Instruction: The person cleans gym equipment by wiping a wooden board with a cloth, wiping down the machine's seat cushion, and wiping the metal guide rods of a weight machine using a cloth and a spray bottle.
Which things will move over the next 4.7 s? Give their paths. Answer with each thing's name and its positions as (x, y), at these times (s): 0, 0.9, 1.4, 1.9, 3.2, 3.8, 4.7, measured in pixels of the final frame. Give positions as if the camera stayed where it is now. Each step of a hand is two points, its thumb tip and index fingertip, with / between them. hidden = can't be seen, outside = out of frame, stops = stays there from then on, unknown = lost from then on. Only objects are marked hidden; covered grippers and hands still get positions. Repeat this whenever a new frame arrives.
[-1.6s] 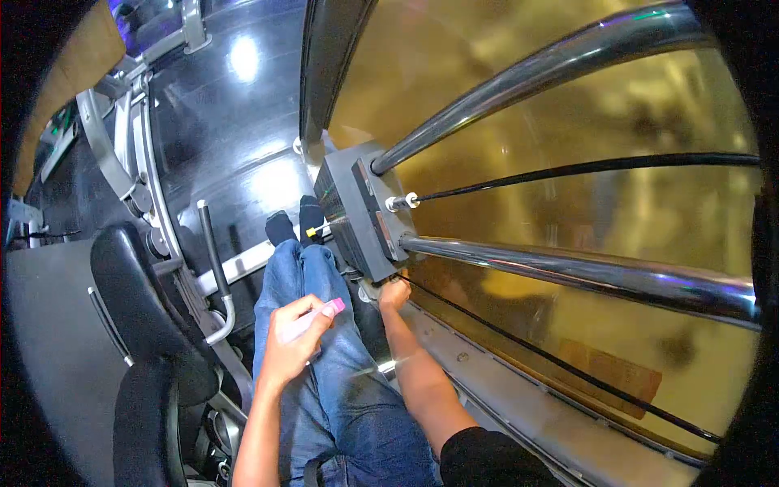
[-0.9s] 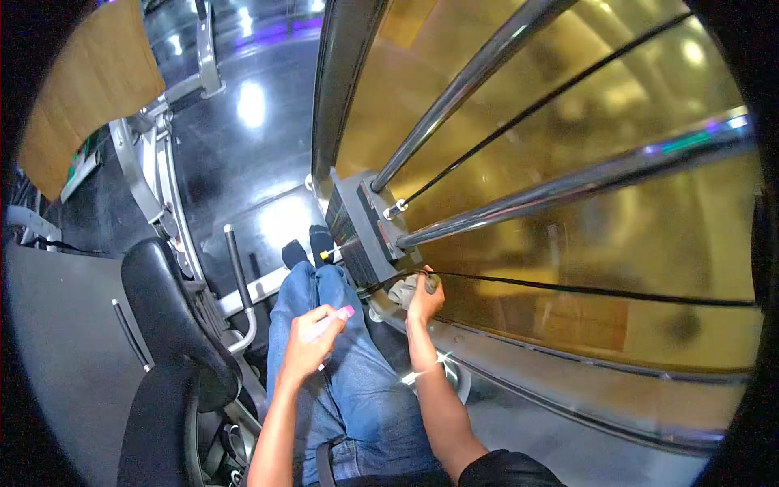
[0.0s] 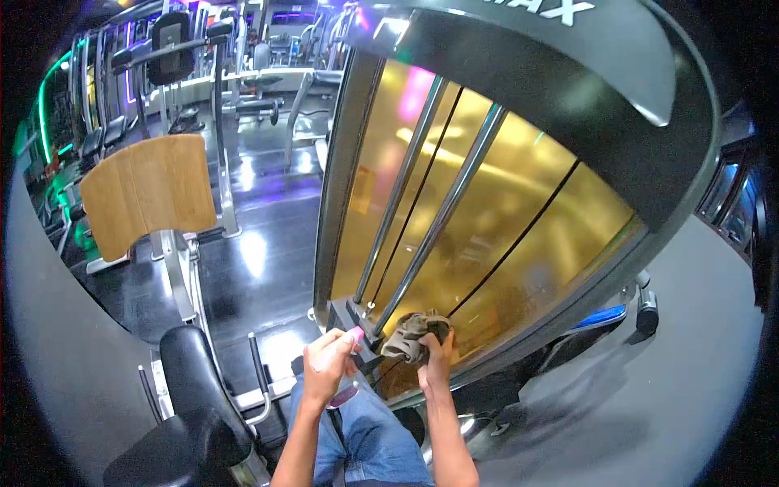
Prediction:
clear spray bottle with pink nozzle: (340, 369) (418, 192) (413, 187) (381, 211) (345, 260) (339, 276) (351, 292)
gray cleaning cloth: (414, 335) (470, 256) (494, 215) (485, 153) (474, 195) (471, 145) (515, 153)
left hand: (351, 336)/(356, 345) (449, 143)/(445, 171) (439, 148)/(445, 169) (397, 169)/(400, 197) (346, 221)/(355, 239) (347, 243)/(355, 258) (366, 263)/(371, 278)
right hand: (429, 334)/(436, 320) (464, 260)/(487, 245) (483, 212)/(519, 205) (458, 148)/(503, 138) (463, 194)/(491, 188) (465, 134)/(486, 117) (521, 157)/(532, 148)

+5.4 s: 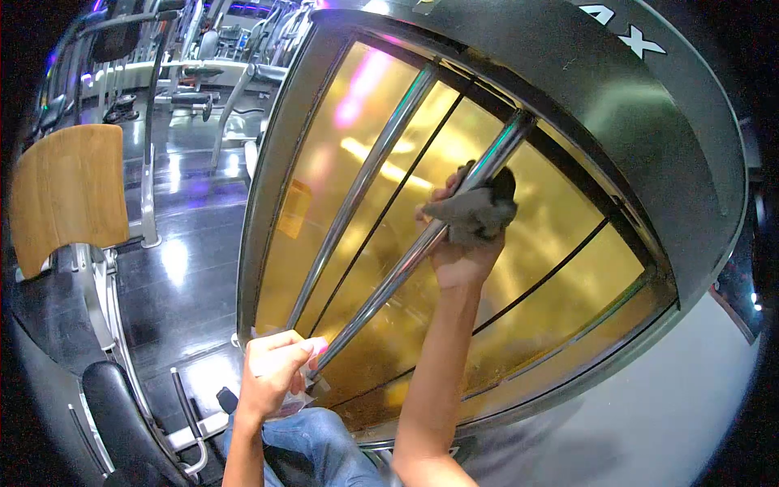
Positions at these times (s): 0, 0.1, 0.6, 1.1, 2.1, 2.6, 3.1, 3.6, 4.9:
clear spray bottle with pink nozzle: (287, 375) (287, 375) (287, 390) (280, 404) (278, 406) (285, 406) (269, 415) (253, 424) (249, 421)
gray cleaning cloth: (475, 205) (456, 234) (437, 244) (362, 334) (402, 317) (363, 340) (387, 276) (336, 343) (347, 355)
left hand: (308, 342)/(314, 359) (305, 343)/(310, 361) (303, 359)/(309, 377) (296, 375)/(303, 391) (294, 380)/(300, 395) (300, 382)/(306, 396) (282, 392)/(291, 405) (262, 401)/(273, 415) (252, 395)/(261, 410)
right hand: (500, 201)/(474, 170) (481, 227)/(458, 200) (432, 237)/(462, 224) (349, 331)/(366, 313) (389, 304)/(411, 289) (376, 336)/(376, 322) (377, 295)/(376, 251) (348, 360)/(331, 331) (354, 349)/(367, 343)

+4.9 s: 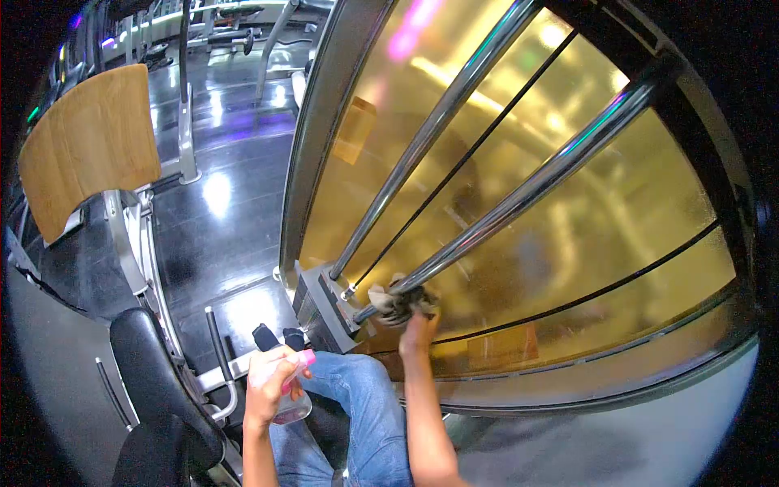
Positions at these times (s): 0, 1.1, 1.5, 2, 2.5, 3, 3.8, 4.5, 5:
clear spray bottle with pink nozzle: (287, 385) (305, 383) (297, 386) (298, 386) (298, 381) (299, 378) (299, 371) (333, 262) (473, 75)
gray cleaning cloth: (402, 302) (392, 320) (370, 315) (370, 333) (392, 313) (376, 322) (369, 328) (421, 284) (506, 232)
left hand: (293, 356)/(302, 370) (315, 362)/(318, 375) (311, 368)/(314, 381) (310, 368)/(312, 380) (299, 360)/(309, 367) (299, 354)/(309, 359) (303, 346)/(312, 353) (369, 214)/(370, 241) (546, 21)/(523, 62)
right hand: (411, 297)/(425, 290) (386, 318)/(396, 301) (364, 318)/(362, 310) (365, 336)/(371, 321) (394, 312)/(394, 305) (379, 315)/(380, 306) (370, 318)/(374, 309) (479, 298)/(464, 270) (519, 250)/(548, 209)

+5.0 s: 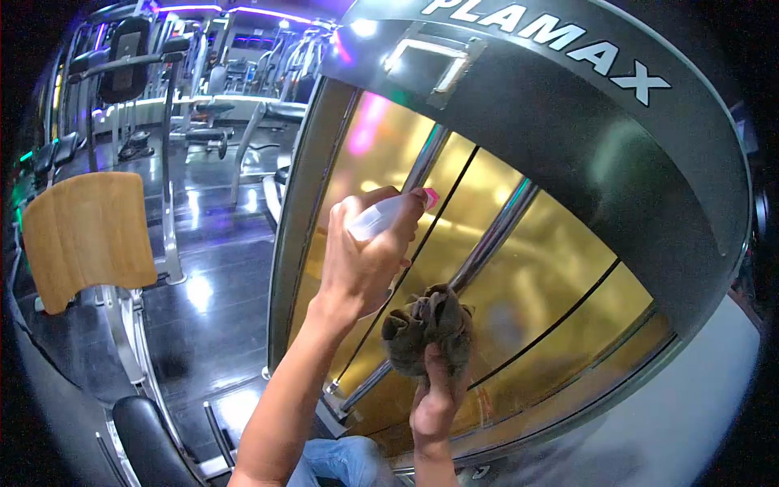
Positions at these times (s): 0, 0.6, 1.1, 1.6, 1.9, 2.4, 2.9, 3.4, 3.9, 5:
clear spray bottle with pink nozzle: (381, 243) (372, 227) (323, 267) (312, 302) (309, 320) (298, 354) (294, 380) (279, 397) (278, 405) (269, 415)
gray cleaning cloth: (426, 331) (458, 238) (459, 194) (446, 184) (390, 270) (405, 258) (351, 354) (359, 342) (334, 384) (323, 371)
left hand: (423, 192)/(418, 218) (393, 188)/(387, 219) (342, 223)/(351, 252) (332, 269)/(337, 292) (325, 295)/(332, 310) (313, 330)/(319, 347) (300, 360)/(308, 373) (288, 381)/(295, 395) (285, 387)/(293, 402) (274, 396)/(281, 412)
right hand: (433, 343)/(459, 307) (434, 245)/(488, 228) (445, 185)/(490, 186) (439, 170)/(447, 173) (388, 262)/(388, 264) (401, 241)/(408, 237) (345, 343)/(348, 343) (354, 334)/(371, 329) (330, 392)/(348, 376) (331, 364)/(323, 364)

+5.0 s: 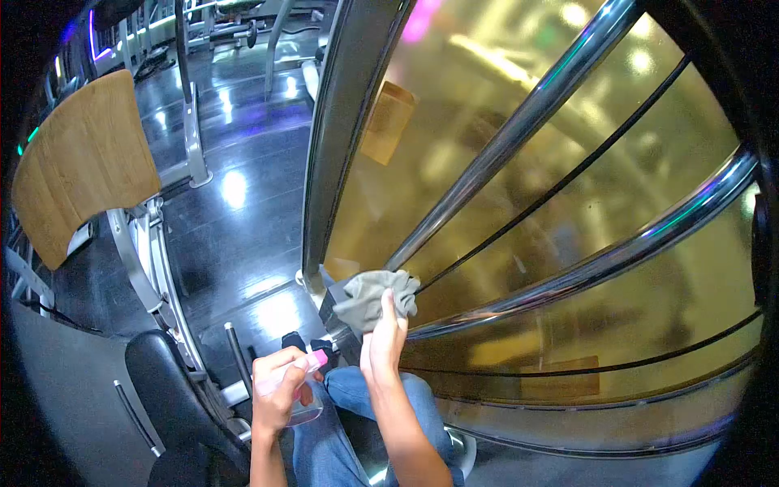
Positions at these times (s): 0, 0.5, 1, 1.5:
clear spray bottle with pink nozzle: (296, 385) (292, 390) (301, 385) (402, 246)
gray cleaning cloth: (375, 298) (371, 317) (378, 327) (510, 221)
left hand: (304, 358)/(314, 375) (300, 363)/(311, 380) (312, 357)/(323, 372) (472, 98)/(468, 175)
right hand: (388, 289)/(376, 287) (379, 308)/(376, 306) (399, 318)/(386, 303) (575, 233)/(527, 184)

